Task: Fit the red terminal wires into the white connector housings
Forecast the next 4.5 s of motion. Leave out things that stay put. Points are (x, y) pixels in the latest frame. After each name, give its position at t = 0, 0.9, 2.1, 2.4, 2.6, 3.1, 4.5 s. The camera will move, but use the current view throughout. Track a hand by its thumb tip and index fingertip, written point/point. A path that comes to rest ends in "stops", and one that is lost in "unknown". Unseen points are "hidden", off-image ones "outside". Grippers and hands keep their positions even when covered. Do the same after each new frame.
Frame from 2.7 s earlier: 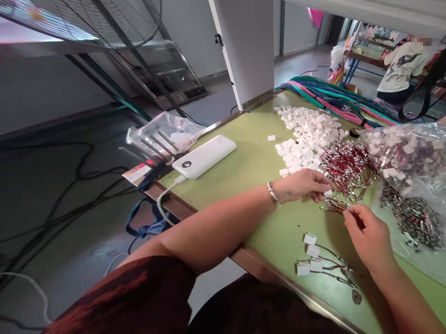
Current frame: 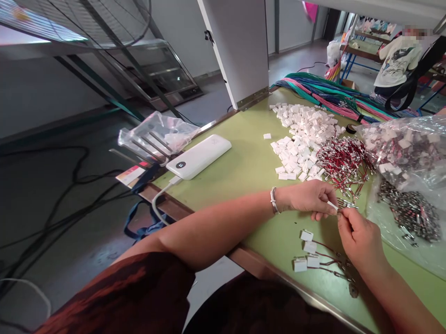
white connector housing: (332, 206) (307, 237) stops
white connector housing: hidden hidden (327, 189) (331, 194) (331, 199) (316, 219) (309, 224)
white connector housing: hidden hidden hidden hidden hidden (321, 183) (330, 194)
red terminal wire: (341, 212) (326, 245) stops
red terminal wire: hidden hidden (333, 210) (333, 209) (340, 208) (331, 226) (327, 229)
left hand: (340, 218)/(335, 209) (319, 190)/(316, 185) (329, 190)/(331, 188) (335, 196)/(334, 193) (335, 206)/(332, 200) (327, 191)/(322, 187) (334, 196)/(337, 194)
right hand: (341, 215)/(339, 222) (339, 207)/(339, 208) (341, 209)/(340, 212) (342, 209)/(340, 211) (341, 210)/(338, 214) (326, 223)/(324, 231) (340, 208)/(336, 220)

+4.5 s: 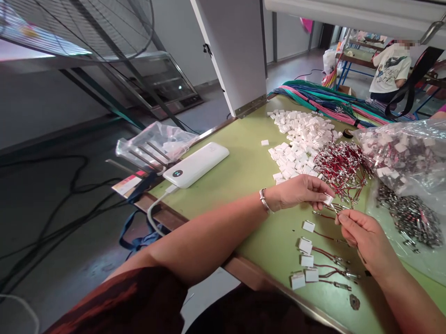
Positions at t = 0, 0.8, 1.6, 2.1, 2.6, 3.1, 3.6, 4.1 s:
white connector housing: (328, 199) (332, 208) (309, 225) stops
white connector housing: hidden hidden hidden hidden (326, 199) (330, 202) (332, 210) (319, 225)
red terminal wire: (346, 227) (350, 234) (325, 236) (325, 236) (325, 236) (325, 236) (325, 236) hidden
red terminal wire: hidden hidden hidden (333, 213) (338, 210) (351, 238) (349, 235) (333, 233)
left hand: (332, 202)/(335, 200) (333, 212)/(337, 212) (281, 185)/(283, 177) (284, 184)/(287, 181) (329, 201)/(334, 199) (332, 204)/(336, 201) (335, 215)/(336, 211) (301, 177)/(296, 172)
right hand: (338, 214)/(335, 227) (337, 215)/(341, 231) (330, 220)/(329, 220) (337, 217)/(337, 220) (342, 215)/(334, 211) (337, 219)/(337, 240) (335, 217)/(338, 236) (326, 230)/(332, 244)

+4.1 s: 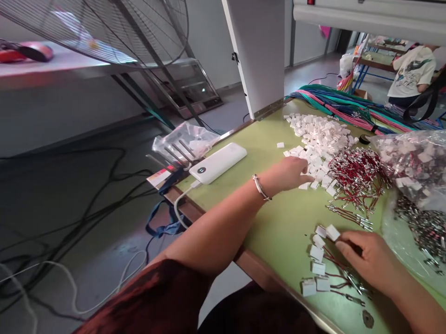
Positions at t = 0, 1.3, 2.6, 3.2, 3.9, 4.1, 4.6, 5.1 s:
white connector housing: hidden (337, 213) (322, 255) stops
white connector housing: hidden hidden hidden hidden (341, 204) (341, 208) (345, 214) (345, 220)
red terminal wire: hidden (353, 227) (338, 266) (338, 266) (338, 266) (338, 266) (338, 266) hidden
red terminal wire: hidden hidden hidden (346, 218) (352, 220) (352, 221) (355, 227) (359, 229)
left hand: (316, 182)/(310, 176) (342, 215)/(341, 214) (324, 176)/(319, 180) (320, 200)/(322, 195) (346, 204)/(347, 205) (345, 207)/(349, 207) (350, 222)/(350, 217) (347, 211)/(348, 206)
right hand: (340, 239)/(345, 253) (351, 228)/(348, 236) (348, 228)/(344, 234) (355, 223)/(352, 225) (356, 224)/(352, 232) (353, 224)/(351, 237) (351, 227)/(351, 241) (350, 231)/(346, 239)

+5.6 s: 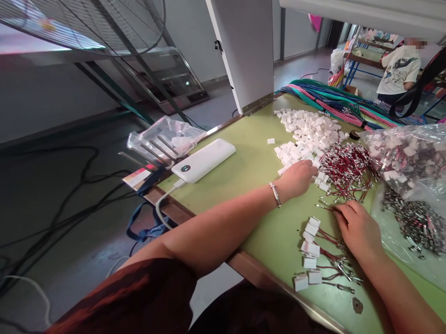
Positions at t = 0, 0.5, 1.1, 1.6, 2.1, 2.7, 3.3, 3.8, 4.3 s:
white connector housing: hidden (330, 189) (332, 200) (335, 205) (334, 210) (338, 211) (331, 220) (321, 236) (321, 236)
red terminal wire: (332, 209) (334, 216) (339, 216) (348, 213) (344, 214) (348, 214) (344, 225) (337, 242) (337, 242)
red terminal wire: hidden hidden hidden hidden hidden hidden hidden (327, 215) (346, 210)
left hand: (313, 179)/(315, 179) (331, 186)/(329, 187) (340, 197)/(333, 198) (343, 206)/(336, 204) (345, 212)/(339, 212) (344, 213)/(343, 210) (325, 175)/(321, 176) (301, 177)/(306, 177) (317, 191)/(315, 187)
right hand: (338, 211)/(336, 210) (347, 212)/(348, 217) (348, 217)/(347, 221) (353, 216)/(349, 220) (344, 217)/(342, 221) (349, 215)/(346, 221) (341, 227)/(337, 229) (331, 215)/(330, 218) (346, 213)/(344, 216)

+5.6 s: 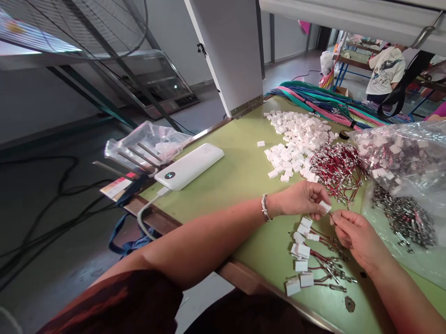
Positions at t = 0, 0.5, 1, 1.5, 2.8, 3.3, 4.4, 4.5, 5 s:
white connector housing: (325, 207) (313, 222) (314, 249) stops
red terminal wire: (334, 218) (325, 228) hidden hidden hidden hidden hidden hidden hidden
small bunch of red terminal wires: hidden hidden hidden (335, 200) (342, 190) (339, 191) (326, 208) (325, 211) (336, 203)
left hand: (329, 215)/(329, 206) (322, 202)/(321, 204) (318, 198)/(314, 199) (314, 195)/(312, 199) (337, 190)/(334, 193) (335, 187)/(331, 192) (338, 206)/(334, 214) (338, 210)/(335, 218) (336, 200)/(345, 194)
right hand: (333, 212)/(334, 226) (325, 224)/(320, 231) (341, 216)/(340, 225) (351, 196)/(348, 201) (363, 189)/(360, 191) (356, 194)/(355, 191) (335, 206)/(335, 211) (334, 206)/(332, 205) (348, 198)/(345, 201)

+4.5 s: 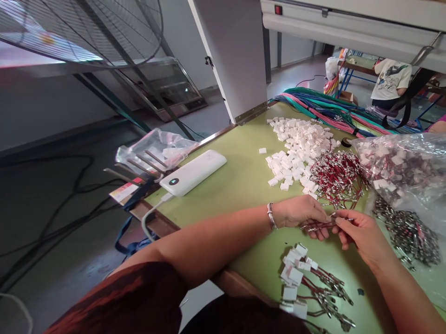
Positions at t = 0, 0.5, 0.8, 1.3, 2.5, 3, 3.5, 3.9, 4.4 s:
small bunch of red terminal wires: (323, 224) (335, 215) (324, 222) (336, 206) (341, 209) (341, 213) (341, 215) (340, 215) (340, 222)
left hand: (337, 223)/(334, 231) (334, 214)/(344, 207) (335, 229)/(353, 235) (347, 211)/(342, 214) (349, 215)/(346, 220) (348, 219)/(337, 227) (346, 221)/(334, 228) (346, 223)/(335, 229) (337, 218)/(343, 226)
right hand: (333, 219)/(331, 217) (347, 212)/(344, 214) (327, 217)/(325, 216) (330, 219)/(336, 223) (380, 221)/(376, 217) (352, 222)/(347, 224) (351, 223)/(346, 227) (352, 222)/(348, 231) (349, 226)/(344, 234)

